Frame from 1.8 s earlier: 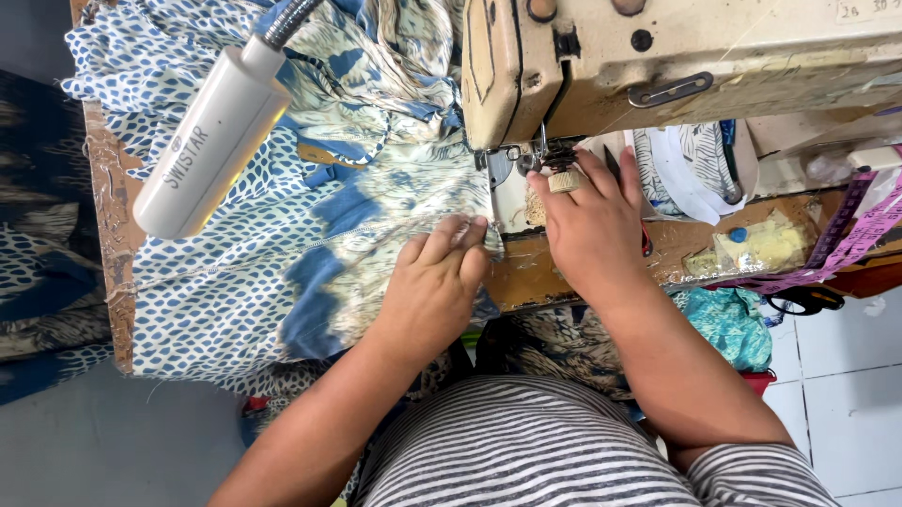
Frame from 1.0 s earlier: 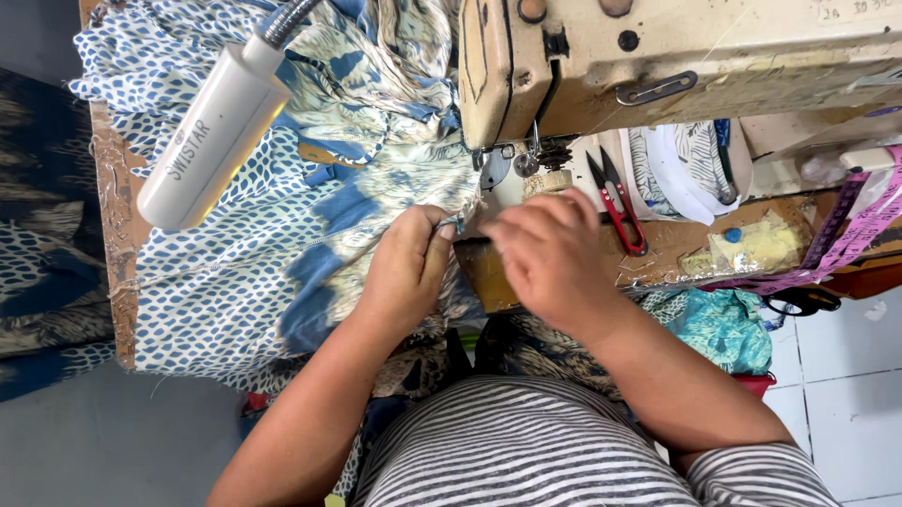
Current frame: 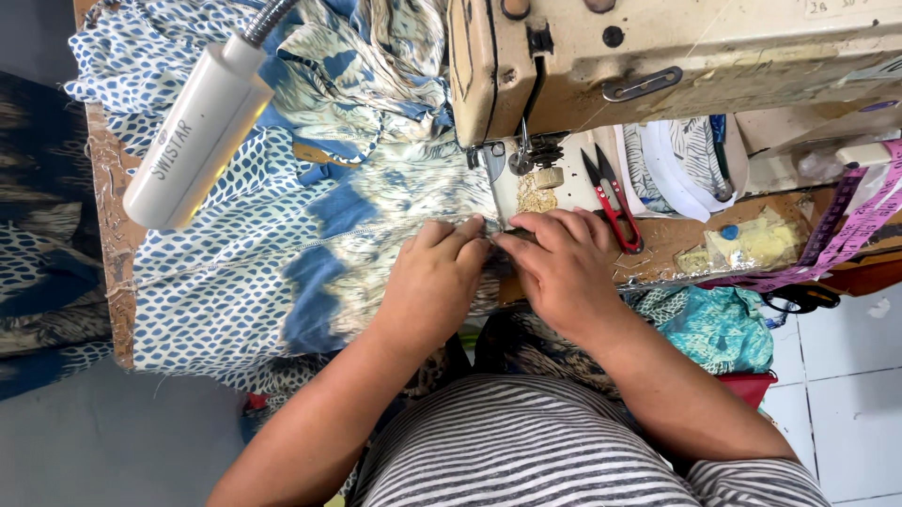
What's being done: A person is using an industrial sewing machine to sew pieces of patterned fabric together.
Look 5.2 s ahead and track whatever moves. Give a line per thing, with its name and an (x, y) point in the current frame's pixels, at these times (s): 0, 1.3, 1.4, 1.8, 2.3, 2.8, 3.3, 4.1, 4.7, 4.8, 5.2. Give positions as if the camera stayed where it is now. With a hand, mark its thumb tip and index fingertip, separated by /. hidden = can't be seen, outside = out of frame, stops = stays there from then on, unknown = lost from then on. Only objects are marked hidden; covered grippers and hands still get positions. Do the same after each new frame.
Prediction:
blue and white patterned fabric garment: (317, 197) (316, 198) (317, 197) (317, 198) (318, 198) (305, 200) (304, 197) (304, 193) (299, 192) (303, 192) (306, 189)
left hand: (482, 257)/(480, 245) (494, 257)/(492, 221) (494, 258)/(490, 222) (493, 255)/(486, 217) (501, 262)/(495, 220) (480, 270)/(478, 226) (479, 263)/(477, 216) (478, 228)/(476, 178) (450, 210)/(449, 191) (451, 216)/(445, 199) (476, 218)/(467, 213)
right hand: (519, 255)/(499, 239) (492, 295)/(494, 253) (491, 295)/(494, 254) (493, 294)/(493, 254) (492, 294)/(497, 259) (490, 253)/(485, 217) (491, 248)/(484, 206) (487, 218)/(481, 170) (485, 204)/(477, 158) (488, 221)/(483, 170) (500, 262)/(497, 220)

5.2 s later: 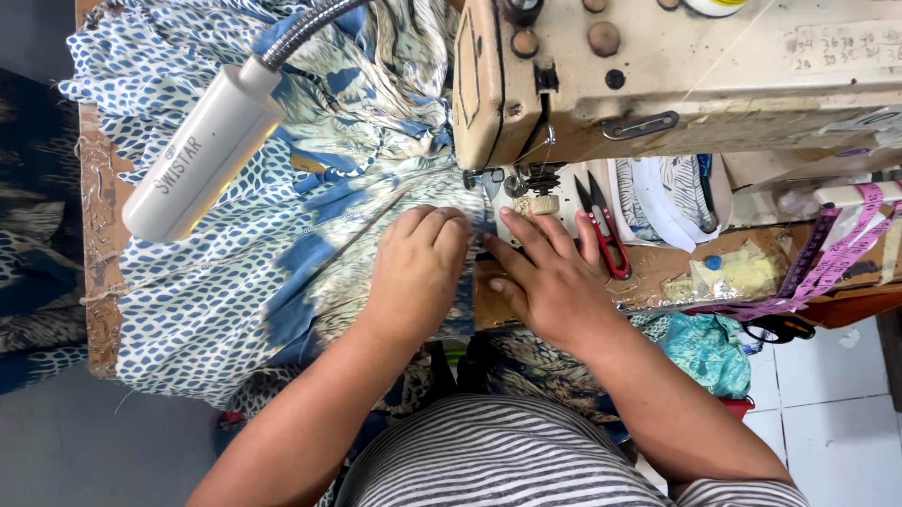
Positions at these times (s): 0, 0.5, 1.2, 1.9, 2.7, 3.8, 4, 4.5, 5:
sewing machine reverse lever: (854, 193) (854, 193) (854, 193) (854, 193) (854, 193) (854, 193) (854, 193) (823, 200) (845, 199)
left hand: (471, 236)/(462, 231) (457, 231)/(460, 218) (448, 231)/(454, 221) (472, 241)/(467, 240) (451, 257)/(458, 244) (449, 202)/(455, 195) (449, 202)/(457, 185) (446, 202)/(454, 184) (448, 183)/(458, 144)
right hand: (492, 281)/(491, 239) (489, 280)/(487, 240) (490, 280)/(488, 241) (509, 268)/(502, 242) (479, 283)/(479, 241) (561, 212)/(578, 180) (781, 195)/(766, 184) (774, 213)/(789, 198) (764, 215)/(841, 179)

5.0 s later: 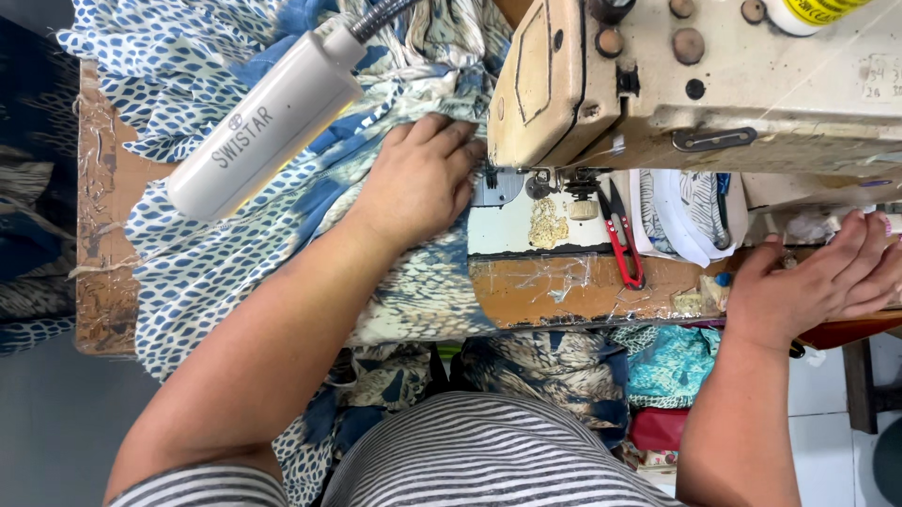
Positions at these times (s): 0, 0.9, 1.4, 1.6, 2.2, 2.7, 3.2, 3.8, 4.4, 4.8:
blue and white patterned fabric garment: (313, 176) (359, 243) (357, 245) (356, 243) (360, 262) (350, 260) (360, 229) (359, 194) (359, 189) (358, 197)
left hand: (470, 182)/(484, 143) (368, 245)/(355, 188) (380, 190)/(369, 133) (377, 181)/(370, 125) (377, 185)/(356, 139) (447, 324)/(478, 318) (372, 258)/(407, 235) (507, 327)/(497, 315) (531, 256)/(524, 245) (524, 262)/(535, 256)
right hand: (779, 241)/(860, 214) (505, 310)/(524, 241) (364, 370)/(377, 366) (407, 407)/(405, 386) (600, 370)/(571, 363) (506, 461)/(491, 443) (515, 308)/(521, 297) (528, 343)/(521, 327) (565, 331)/(591, 285) (570, 311)/(598, 264)

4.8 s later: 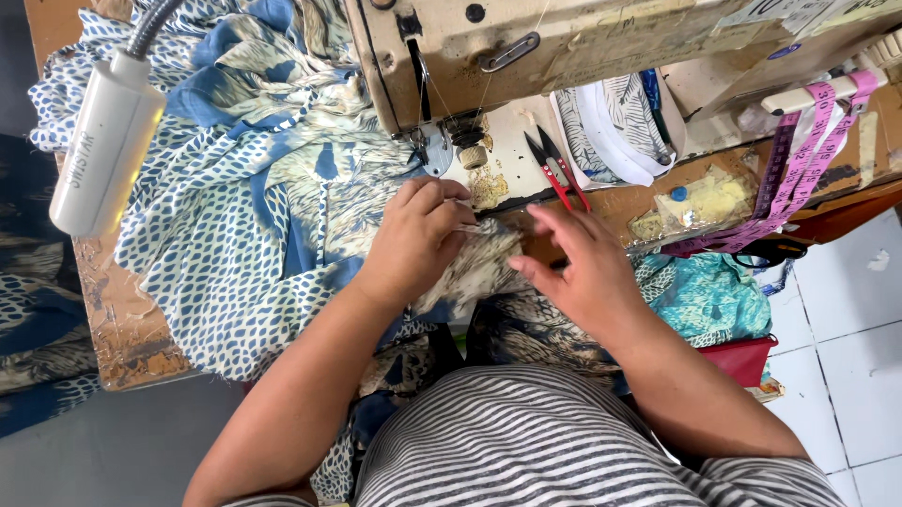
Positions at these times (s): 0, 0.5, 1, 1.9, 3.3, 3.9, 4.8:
blue and white patterned fabric garment: (289, 204) (262, 212) (241, 223) (249, 223) (270, 204) (269, 191) (260, 194)
left hand: (467, 227)/(473, 218) (377, 303)/(391, 255) (413, 297)/(405, 289) (441, 305)/(427, 281) (452, 209)/(446, 204) (422, 179)/(414, 170) (415, 217)/(419, 187)
right hand: (514, 261)/(529, 210) (448, 295)/(427, 239) (426, 320)/(422, 271) (458, 292)/(457, 282) (494, 247)/(501, 239) (451, 233)/(427, 201) (438, 236)/(433, 193)

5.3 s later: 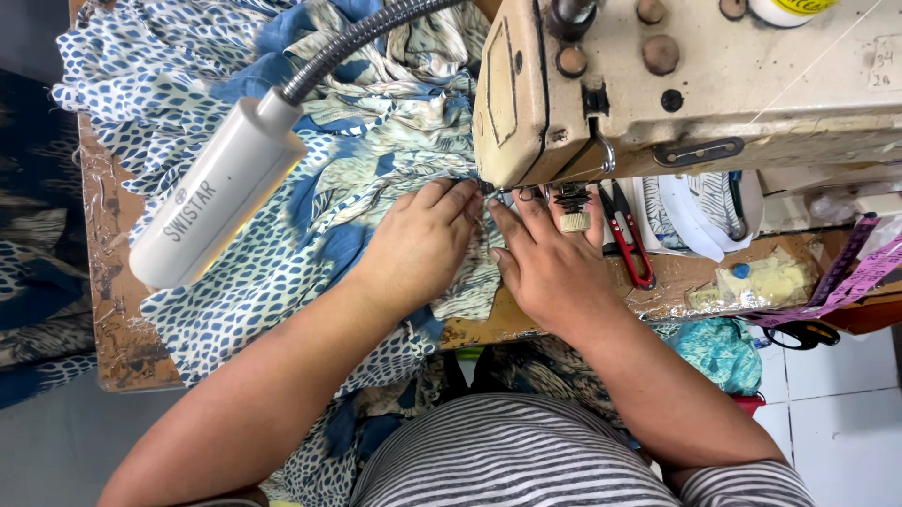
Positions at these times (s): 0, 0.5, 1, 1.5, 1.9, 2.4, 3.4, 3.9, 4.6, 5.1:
sewing machine reverse lever: (882, 206) (870, 208) (858, 210) (882, 213) stops
left hand: (472, 226)/(479, 200) (478, 228)/(481, 197) (480, 227)/(480, 195) (446, 243)/(451, 209) (463, 269)/(463, 262) (469, 262)/(464, 250) (476, 272)/(488, 252) (480, 243)/(488, 226) (475, 215)/(476, 200) (485, 269)/(485, 246)
right hand: (494, 253)/(494, 204) (769, 204)/(746, 189) (840, 229)/(841, 206) (679, 258)/(678, 226) (510, 267)/(505, 228) (491, 294)/(485, 255) (495, 300)/(498, 262) (495, 269)/(502, 239) (497, 243)/(494, 209) (532, 259)/(513, 238)

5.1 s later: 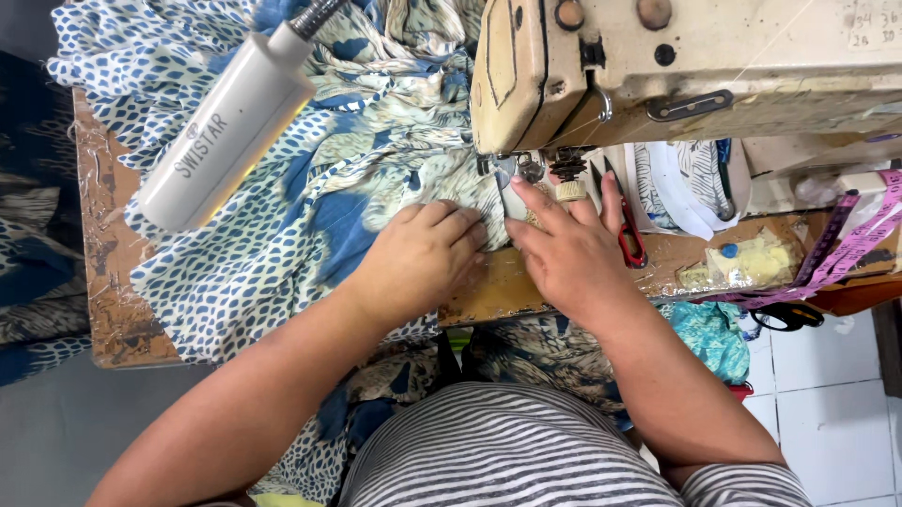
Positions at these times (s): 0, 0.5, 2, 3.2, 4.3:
sewing machine reverse lever: (868, 182) (868, 182) (868, 182) (868, 182) (842, 192)
left hand: (482, 252)/(482, 230) (484, 262)/(487, 225) (481, 250)/(481, 211) (473, 231)/(474, 199) (466, 201)/(472, 165)
right hand: (528, 243)/(509, 222) (528, 258)/(507, 251) (528, 237)/(503, 226) (523, 228)/(503, 219) (818, 218)/(809, 185)

